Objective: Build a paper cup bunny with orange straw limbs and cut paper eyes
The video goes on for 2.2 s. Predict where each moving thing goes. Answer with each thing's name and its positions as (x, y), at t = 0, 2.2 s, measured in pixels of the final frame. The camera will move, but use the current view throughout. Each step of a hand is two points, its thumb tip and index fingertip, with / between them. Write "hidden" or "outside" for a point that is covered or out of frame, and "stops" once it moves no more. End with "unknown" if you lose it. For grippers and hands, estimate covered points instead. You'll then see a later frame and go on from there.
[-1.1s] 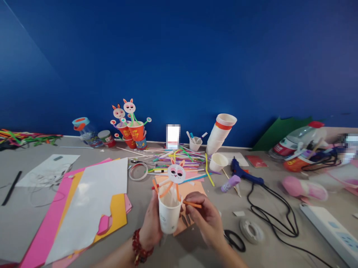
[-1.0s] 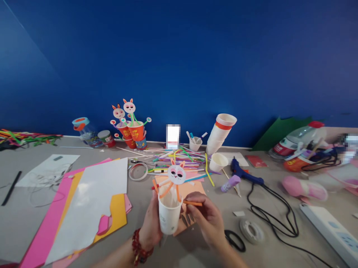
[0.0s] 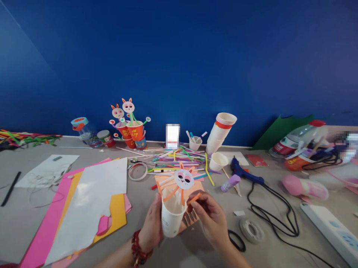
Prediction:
right hand: (192, 201)/(191, 202) (183, 196)/(184, 195)

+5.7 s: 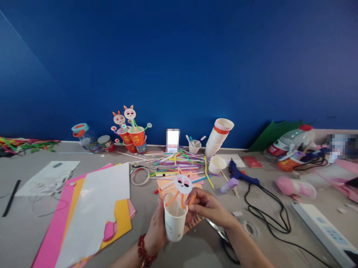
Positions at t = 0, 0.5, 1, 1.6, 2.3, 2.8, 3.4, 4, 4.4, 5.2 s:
right hand: (189, 207)/(189, 205) (190, 206)/(189, 205) (190, 206)/(190, 205) (190, 208)/(190, 205) (190, 206)/(190, 205) (190, 205)/(191, 204) (188, 199)/(187, 198) (188, 198)/(189, 202) (185, 199)/(186, 197) (182, 192)/(181, 188)

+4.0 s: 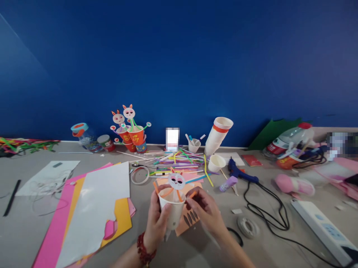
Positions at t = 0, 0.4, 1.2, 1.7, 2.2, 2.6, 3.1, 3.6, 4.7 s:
white paper cup bunny with orange straw arms: (172, 207) (176, 208) (179, 212) (176, 210) (174, 207) (176, 209) (176, 207) (175, 206) (178, 214)
left hand: (167, 201)/(166, 188) (173, 210)/(169, 190) (173, 221)/(171, 194) (169, 216)/(168, 191) (167, 210)/(165, 189) (169, 213)/(165, 190) (168, 211)/(165, 189) (167, 210)/(165, 189) unknown
right hand: (188, 196)/(188, 200) (185, 197)/(185, 195) (181, 191)/(180, 187) (190, 187)/(190, 188) (184, 221)/(181, 195) (180, 219)/(180, 197) (182, 217)/(181, 194) (182, 213)/(181, 193) (189, 209)/(183, 194)

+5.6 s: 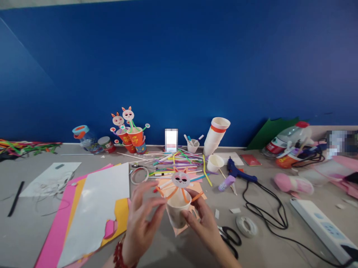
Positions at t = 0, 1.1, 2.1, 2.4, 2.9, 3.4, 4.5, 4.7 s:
white paper cup bunny with orange straw arms: (178, 205) (183, 219) (178, 235) (183, 235) (180, 233) (174, 244) (182, 207) (184, 207)
left hand: (160, 204)/(166, 201) (184, 200)/(197, 220) (179, 205)/(188, 226) (183, 203)/(186, 213) (186, 211)/(187, 219) (175, 209)/(175, 227) unknown
right hand: (184, 210)/(184, 192) (187, 213)/(188, 199) (192, 211)/(195, 218) (196, 211)/(196, 215) (193, 211)/(195, 215) (199, 229)/(188, 230) (201, 199)/(200, 202) (203, 199)/(202, 202)

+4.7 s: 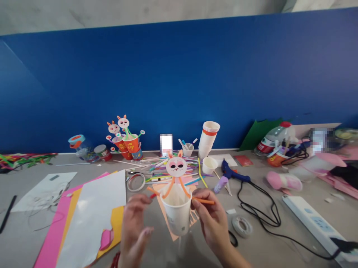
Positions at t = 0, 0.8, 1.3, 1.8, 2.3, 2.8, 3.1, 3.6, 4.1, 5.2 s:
white paper cup bunny with orange straw arms: (177, 208) (167, 214) (166, 217) (168, 219) (169, 220) (170, 219) (170, 218) (171, 217) (172, 218) (172, 208)
left hand: (148, 224)/(147, 197) (160, 219)/(167, 196) (159, 221)/(165, 198) (164, 229)/(170, 194) (164, 232)/(171, 194) (160, 228)/(168, 193) (163, 228)/(170, 193) (164, 229)/(171, 192) (165, 231)/(172, 193) (163, 219)/(146, 199)
right hand: (194, 199)/(194, 202) (188, 215)/(187, 210) (191, 217)/(190, 213) (194, 230)/(183, 212) (192, 229)/(183, 220) (199, 220)/(190, 216) (193, 223)/(190, 216) (192, 223)/(184, 214) (191, 221)/(186, 215) (188, 212)/(187, 211)

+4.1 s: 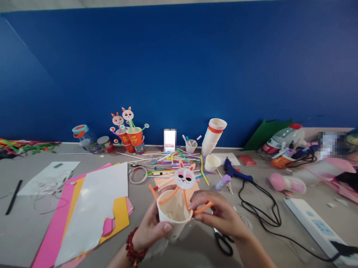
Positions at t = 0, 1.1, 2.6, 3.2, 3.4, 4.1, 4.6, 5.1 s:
white paper cup bunny with orange straw arms: (176, 213) (176, 203) (173, 204) (174, 202) (175, 202) (178, 219) (179, 223) (183, 210)
left hand: (168, 225)/(175, 189) (166, 213)/(150, 192) (158, 195)/(159, 195) (160, 193)/(161, 191) (161, 197)/(161, 192) (163, 207)/(173, 206) (165, 208)/(170, 209) (166, 205)/(172, 206)
right hand: (196, 217)/(191, 211) (192, 207)/(191, 206) (191, 216)/(184, 214) (189, 210)/(185, 208) (189, 210)/(187, 208) (196, 216)/(193, 212) (196, 209)/(192, 205) (202, 206)/(202, 194)

